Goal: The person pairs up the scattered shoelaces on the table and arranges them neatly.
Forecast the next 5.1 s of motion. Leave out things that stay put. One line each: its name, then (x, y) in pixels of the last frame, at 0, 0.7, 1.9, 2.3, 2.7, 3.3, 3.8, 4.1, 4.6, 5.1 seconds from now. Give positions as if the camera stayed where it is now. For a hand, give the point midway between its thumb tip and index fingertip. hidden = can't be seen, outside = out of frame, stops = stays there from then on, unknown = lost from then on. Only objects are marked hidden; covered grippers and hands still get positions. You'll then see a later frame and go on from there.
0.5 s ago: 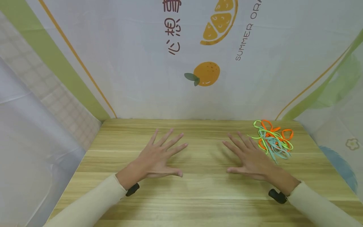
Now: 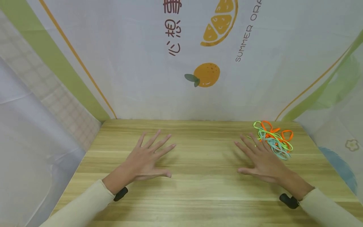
tangled bunch of colorful shoelaces: (276, 139) (276, 139) (269, 140) (263, 141) (252, 148) (232, 161) (216, 172) (207, 180) (198, 195) (199, 196)
neon green shoelace: hidden hidden hidden hidden hidden hidden hidden hidden (199, 190) (206, 195)
left hand: (171, 160) (178, 154) (233, 146) (234, 148) (227, 150) (212, 159) (196, 173) (188, 182) (182, 191) (189, 180)
right hand: (234, 155) (249, 145) (277, 137) (268, 141) (254, 147) (234, 159) (218, 171) (209, 180) (200, 195) (202, 178)

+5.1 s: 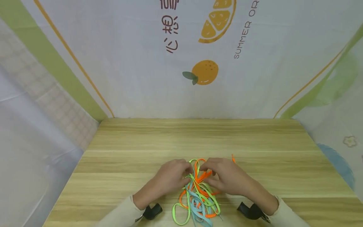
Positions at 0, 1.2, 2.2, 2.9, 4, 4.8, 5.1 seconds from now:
neon green shoelace: (187, 191) (192, 178) (197, 173) (200, 163) (202, 151) (204, 142) (204, 139)
left hand: (188, 179) (189, 181) (190, 171) (188, 163) (172, 150) (161, 142) (157, 140)
right hand: (201, 177) (201, 177) (197, 181) (205, 169) (226, 160) (242, 147) (248, 143)

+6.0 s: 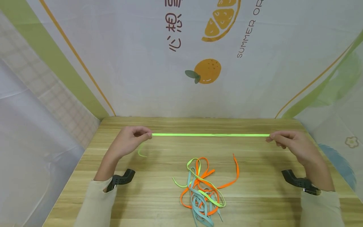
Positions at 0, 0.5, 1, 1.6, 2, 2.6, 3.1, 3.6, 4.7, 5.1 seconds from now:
neon green shoelace: (210, 135) (211, 134) (212, 135) (212, 135) (212, 135) (210, 135) (209, 126) (206, 126) (204, 129) (204, 129)
left hand: (149, 135) (144, 134) (137, 133) (133, 134) (131, 134) (131, 133) (135, 127) (136, 127) (141, 130) (138, 128)
right hand: (268, 137) (276, 138) (280, 138) (285, 139) (288, 138) (282, 138) (275, 130) (267, 129) (261, 130) (264, 129)

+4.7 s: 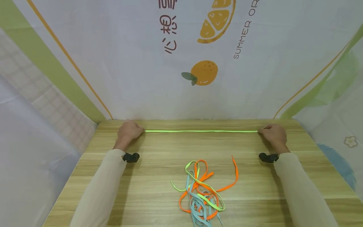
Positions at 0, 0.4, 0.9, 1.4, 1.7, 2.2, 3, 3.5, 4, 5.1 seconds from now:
neon green shoelace: (202, 184) (202, 184) (202, 184) (202, 184) (202, 184) (202, 184) (201, 184) (200, 175) (201, 167) (203, 164)
left hand: (139, 132) (136, 130) (129, 131) (141, 129) (158, 138) (181, 164) (189, 179) (194, 176) (196, 169) (179, 163)
right hand: (259, 131) (263, 130) (269, 132) (260, 135) (248, 142) (226, 158) (204, 174) (199, 178) (199, 171) (219, 170)

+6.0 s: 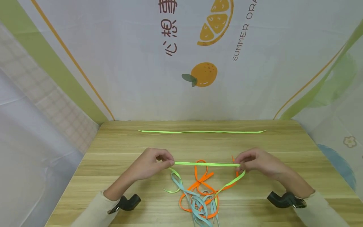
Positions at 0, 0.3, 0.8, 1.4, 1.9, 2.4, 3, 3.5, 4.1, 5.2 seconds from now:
neon green shoelace: (207, 164) (210, 163) (213, 162) (211, 159) (209, 158) (207, 156) (206, 149) (205, 143) (203, 136) (200, 134)
left hand: (170, 164) (168, 165) (161, 165) (147, 160) (137, 157) (130, 154) (128, 149) (130, 142) (135, 138) (134, 136)
right hand: (235, 167) (243, 164) (253, 162) (262, 159) (271, 158) (276, 156) (278, 151) (274, 144) (269, 135) (261, 133)

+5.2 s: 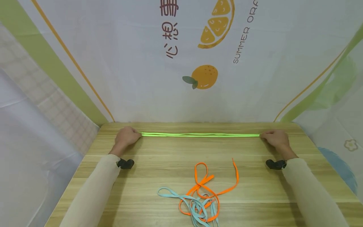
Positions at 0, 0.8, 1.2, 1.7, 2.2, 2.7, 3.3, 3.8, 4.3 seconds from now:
left hand: (134, 137) (135, 136) (130, 137) (125, 135) (139, 137) (163, 148) (189, 182) (191, 199) (192, 201)
right hand: (261, 135) (261, 136) (268, 136) (273, 138) (263, 139) (243, 145) (218, 163) (204, 179) (197, 182)

